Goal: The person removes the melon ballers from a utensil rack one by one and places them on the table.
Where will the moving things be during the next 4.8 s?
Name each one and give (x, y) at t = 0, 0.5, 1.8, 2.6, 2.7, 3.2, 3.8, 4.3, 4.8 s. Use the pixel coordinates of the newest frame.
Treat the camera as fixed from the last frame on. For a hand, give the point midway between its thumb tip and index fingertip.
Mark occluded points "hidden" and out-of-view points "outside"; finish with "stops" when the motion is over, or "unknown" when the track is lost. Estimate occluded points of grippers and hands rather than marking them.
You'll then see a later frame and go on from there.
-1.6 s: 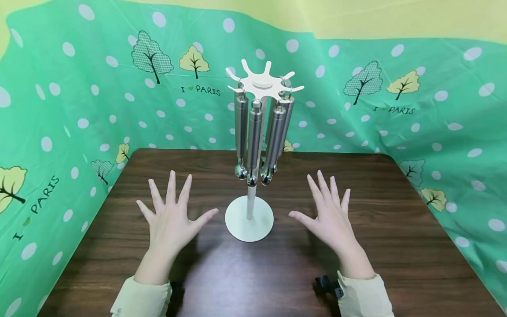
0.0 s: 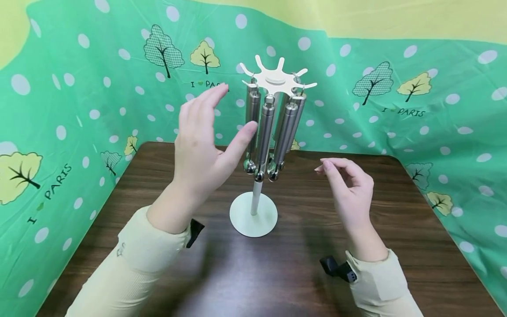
large steel melon baller: (298, 122) (298, 122) (295, 126) (306, 126) (309, 127) (317, 138) (313, 161) (304, 179) (294, 194)
left hand: (247, 106) (268, 78) (261, 69) stops
right hand: (333, 163) (329, 143) (292, 142) (306, 137) (310, 137) (321, 147) (319, 165) (310, 179) (300, 193)

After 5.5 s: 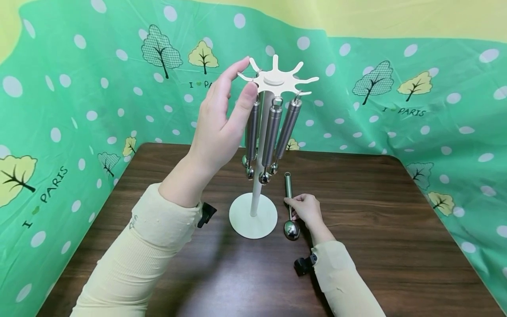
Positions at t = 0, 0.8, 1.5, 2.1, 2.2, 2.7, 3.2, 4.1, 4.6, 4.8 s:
small oval steel melon baller: (285, 137) (285, 137) (285, 137) (285, 137) (285, 137) (285, 137) (288, 137) (308, 132) (322, 142) (323, 155)
right hand: (295, 203) (297, 199) (301, 184) (303, 168) (305, 164) (298, 151) (294, 152) (308, 152) (322, 158) (325, 166)

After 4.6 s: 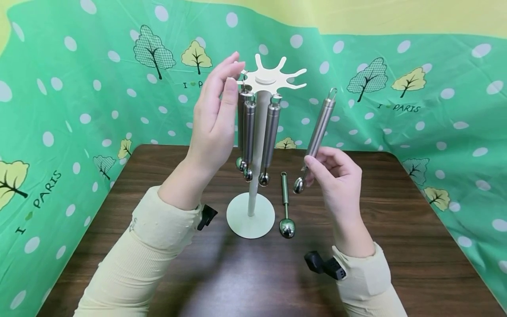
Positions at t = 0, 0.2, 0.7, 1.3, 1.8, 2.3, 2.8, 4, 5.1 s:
small oval steel melon baller: (316, 141) (317, 154) (307, 177) (304, 193) (304, 204) (304, 206) stops
right hand: (317, 157) (321, 164) (314, 184) (312, 198) (312, 207) (312, 208) (312, 208) (316, 197) (307, 175)

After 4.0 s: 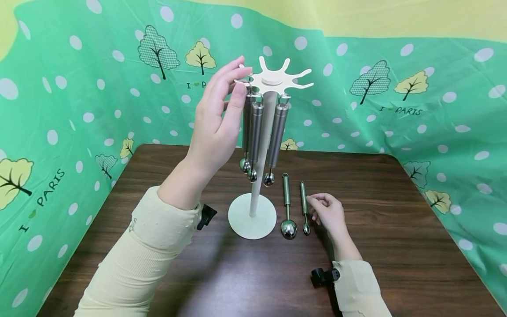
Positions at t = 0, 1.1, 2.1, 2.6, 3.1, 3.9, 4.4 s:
small steel melon baller: (276, 140) (276, 140) (288, 137) (290, 136) (306, 132) (319, 153) (327, 172)
left hand: (254, 77) (253, 82) (260, 90) (260, 95) (261, 83) stops
right hand: (318, 199) (309, 175) (294, 150) (292, 154) (305, 149) (323, 165) (332, 178)

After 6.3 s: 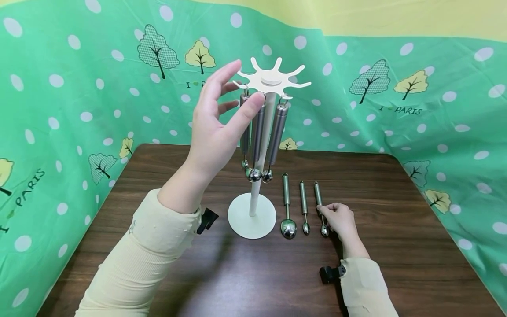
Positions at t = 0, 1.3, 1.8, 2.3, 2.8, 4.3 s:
steel melon baller: (276, 140) (276, 140) (276, 140) (276, 140) (276, 140) (296, 144)
left hand: (258, 79) (257, 80) (259, 83) (244, 78) (245, 79) (248, 82)
right hand: (330, 210) (335, 191) (324, 175) (309, 161) (292, 156) (296, 166)

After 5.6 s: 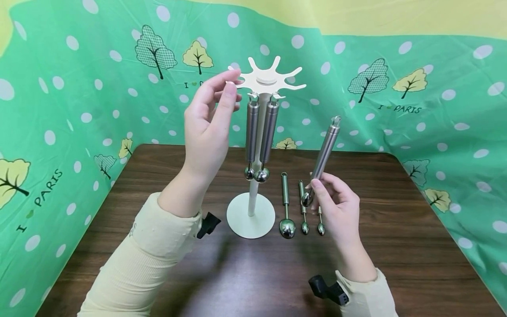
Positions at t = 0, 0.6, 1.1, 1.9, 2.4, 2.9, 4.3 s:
steel melon baller: (322, 162) (328, 168) (334, 174) (336, 185) (337, 195) (335, 202) (331, 207)
right hand: (322, 181) (329, 185) (336, 190) (341, 196) (344, 201) (344, 207) (344, 212)

